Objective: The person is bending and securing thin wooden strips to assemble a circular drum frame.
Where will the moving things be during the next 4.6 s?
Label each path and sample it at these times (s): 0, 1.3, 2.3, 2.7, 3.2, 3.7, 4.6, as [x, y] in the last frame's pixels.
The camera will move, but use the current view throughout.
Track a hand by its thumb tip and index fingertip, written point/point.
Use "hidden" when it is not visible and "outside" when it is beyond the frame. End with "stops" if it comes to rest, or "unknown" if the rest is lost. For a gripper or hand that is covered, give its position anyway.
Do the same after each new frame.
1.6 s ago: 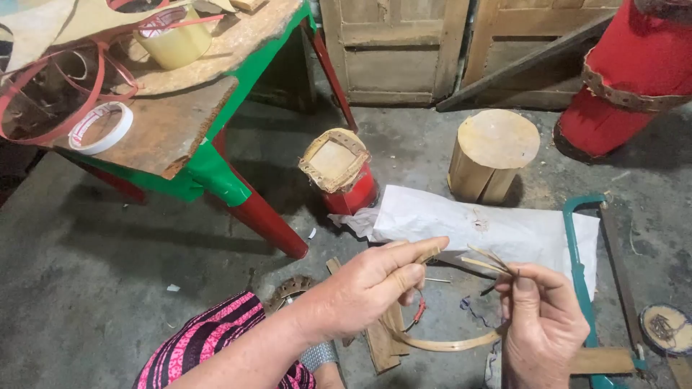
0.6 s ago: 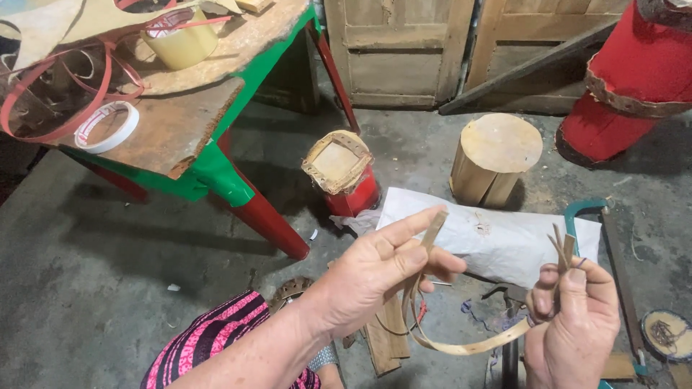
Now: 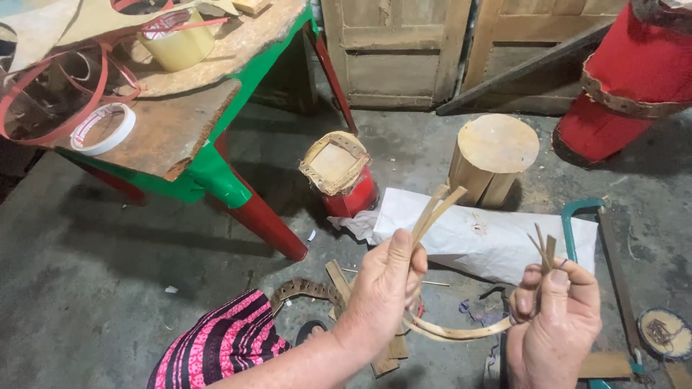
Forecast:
thin curved wooden strips (hoop): [446, 333] [434, 313] [429, 297] [415, 299] [443, 293] [423, 311] [421, 338]
left hand: [401, 233]/[425, 273] [383, 229]/[415, 272] [418, 238]/[457, 292] [392, 228]/[442, 299] [434, 253]/[462, 304] [430, 260]/[459, 269] [413, 250]/[433, 263]
right hand: [556, 271]/[557, 266] [561, 269]/[566, 266] [557, 268]/[563, 266] [548, 269]/[553, 268] [549, 268]/[552, 266] [524, 269]/[527, 266] [529, 279]/[530, 273]

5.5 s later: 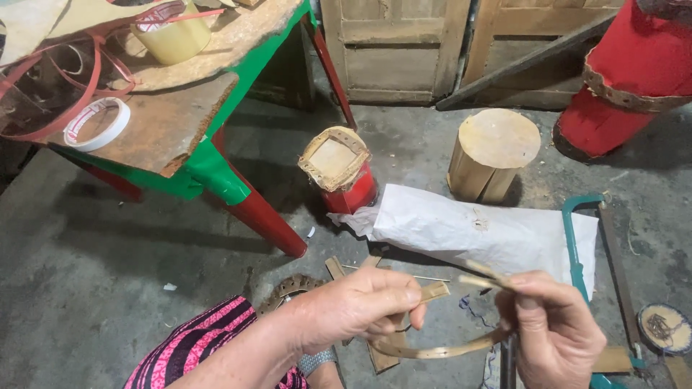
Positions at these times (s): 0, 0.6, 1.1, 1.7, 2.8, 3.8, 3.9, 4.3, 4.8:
thin curved wooden strips (hoop): [430, 352] [424, 351] [420, 352] [425, 350] [418, 353] [421, 353] [421, 355] [420, 354] [430, 295]
left hand: [420, 296]/[413, 327] [394, 309]/[376, 331] [402, 315]/[395, 343] [401, 317]/[411, 353] [411, 314]/[431, 345] [411, 316]/[423, 342] [409, 316]/[421, 342] [408, 320]/[422, 343] [401, 299]/[417, 318]
right hand: [523, 294]/[517, 290] [497, 311]/[486, 304] [477, 319]/[460, 315] [469, 335]/[446, 327] [465, 328]/[441, 328] [485, 332]/[460, 322] [483, 329]/[458, 323] [476, 336]/[447, 323] [495, 286]/[487, 280]

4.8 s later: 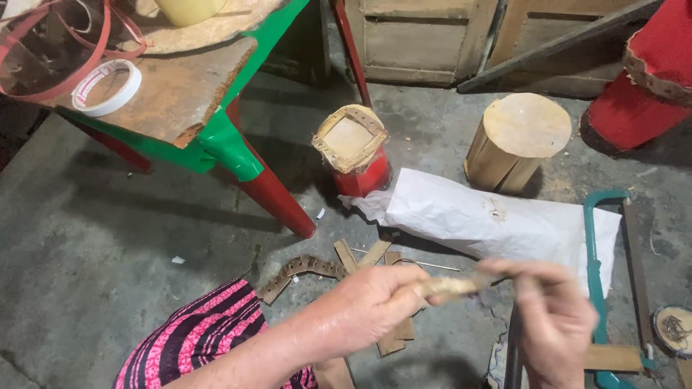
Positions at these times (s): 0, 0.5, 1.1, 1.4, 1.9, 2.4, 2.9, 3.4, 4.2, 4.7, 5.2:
thin curved wooden strips (hoop): [452, 285] [448, 255] [449, 235] [437, 251] [424, 240] [427, 228] [447, 255] [454, 260] [443, 279] [408, 243] [452, 243]
thin purple string: hidden hidden [490, 304] [488, 321] [486, 313] [484, 307] [481, 300] hidden hidden hidden hidden
left hand: [423, 287]/[438, 308] [434, 294]/[447, 286] [436, 309]/[445, 308] [448, 340]/[443, 363] [454, 327]/[456, 344] [445, 313]/[433, 311] [462, 367]/[417, 346] [440, 325]/[419, 346] [456, 379]/[419, 373] [421, 324]/[394, 324] [444, 333]/[417, 328]
right hand: [520, 279]/[512, 272] [463, 291]/[448, 258] [462, 302]/[452, 287] [459, 323]/[448, 322] [469, 315]/[446, 295] [456, 305]/[445, 293] [517, 289]/[500, 307] [575, 247]/[531, 228] [532, 259]/[473, 230] [433, 339]/[431, 303] [460, 336]/[446, 320]

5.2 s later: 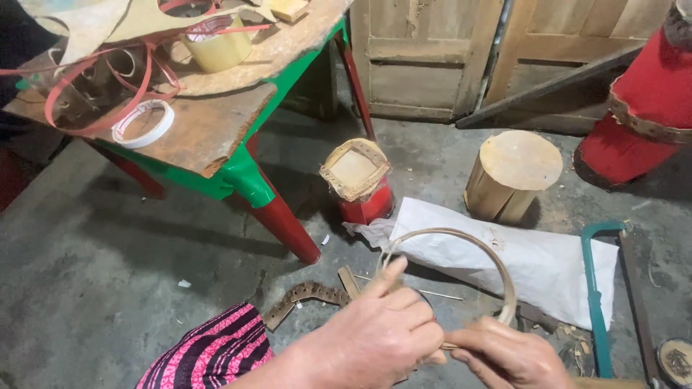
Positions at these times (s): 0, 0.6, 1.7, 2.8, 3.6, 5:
thin curved wooden strips (hoop): [448, 265] [445, 297] [427, 273] [434, 284] [433, 285] [446, 266]
left hand: [440, 349]/[415, 343] [386, 318]/[379, 328] [421, 355]/[389, 352] [422, 356]/[396, 363] [401, 337]/[398, 353] [387, 251]/[377, 196]
right hand: [457, 355]/[444, 340] [476, 375]/[467, 374] [441, 360]/[432, 344] [486, 363]/[465, 335] [477, 360]/[469, 349] [438, 335]/[427, 318]

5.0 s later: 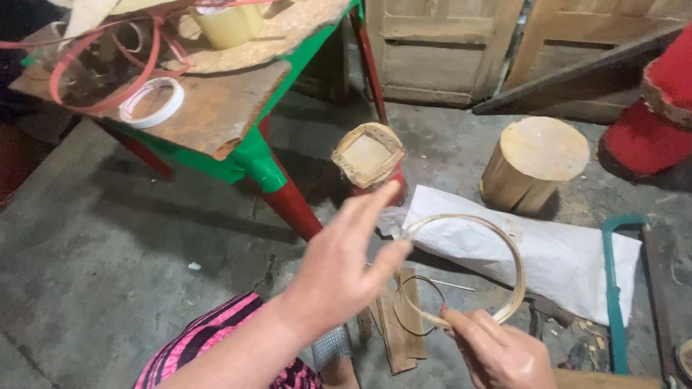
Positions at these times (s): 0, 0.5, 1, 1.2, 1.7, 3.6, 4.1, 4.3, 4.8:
thin curved wooden strips (hoop): [463, 259] [446, 263] [469, 258] [473, 256] [468, 260] [461, 331] [463, 329] [458, 325] [462, 251]
left hand: [405, 244]/[395, 184] [388, 246]/[410, 216] [449, 293]/[460, 241] [441, 300]/[438, 310] [450, 321]/[430, 325] [344, 365]/[455, 377] [352, 358]/[470, 372] [386, 375]/[449, 379] [429, 283]/[438, 299]
right hand: [453, 331]/[442, 313] [423, 337]/[420, 316] [451, 328]/[438, 312] [461, 325]/[448, 304] [471, 355]/[473, 303] [494, 346]/[496, 306] [477, 326]/[481, 322] [470, 322]/[478, 308] [625, 293]/[575, 275]

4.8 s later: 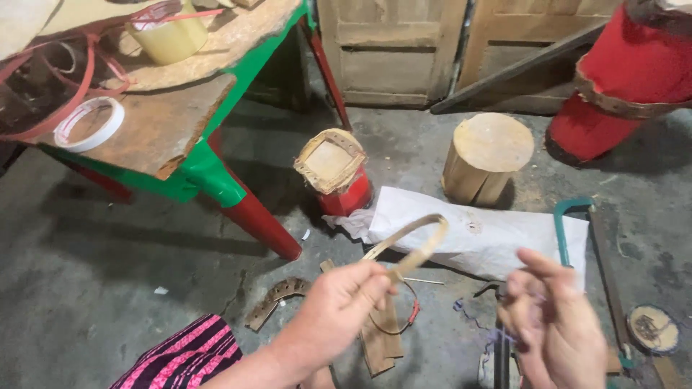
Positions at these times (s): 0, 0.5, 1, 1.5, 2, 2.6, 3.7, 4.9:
thin curved wooden strips (hoop): [416, 246] [465, 214] [518, 231] [509, 220] [517, 243] [503, 260] [489, 289] [473, 286]
thin purple string: hidden [518, 308] [530, 308] [543, 308] [535, 303] [522, 300] hidden hidden
left hand: [387, 281]/[398, 296] [438, 239]/[451, 265] [487, 251]/[496, 272] [503, 271]/[494, 278] [480, 259]/[493, 283] [473, 262]/[487, 288] [477, 289]/[500, 304] [462, 289]/[473, 309]
right hand: [564, 271]/[523, 258] [535, 290]/[544, 223] [586, 275]/[569, 229] [572, 286]/[564, 262] [549, 279]/[552, 257] [537, 277]/[542, 268] [511, 286]/[491, 264] [487, 285]/[478, 260]

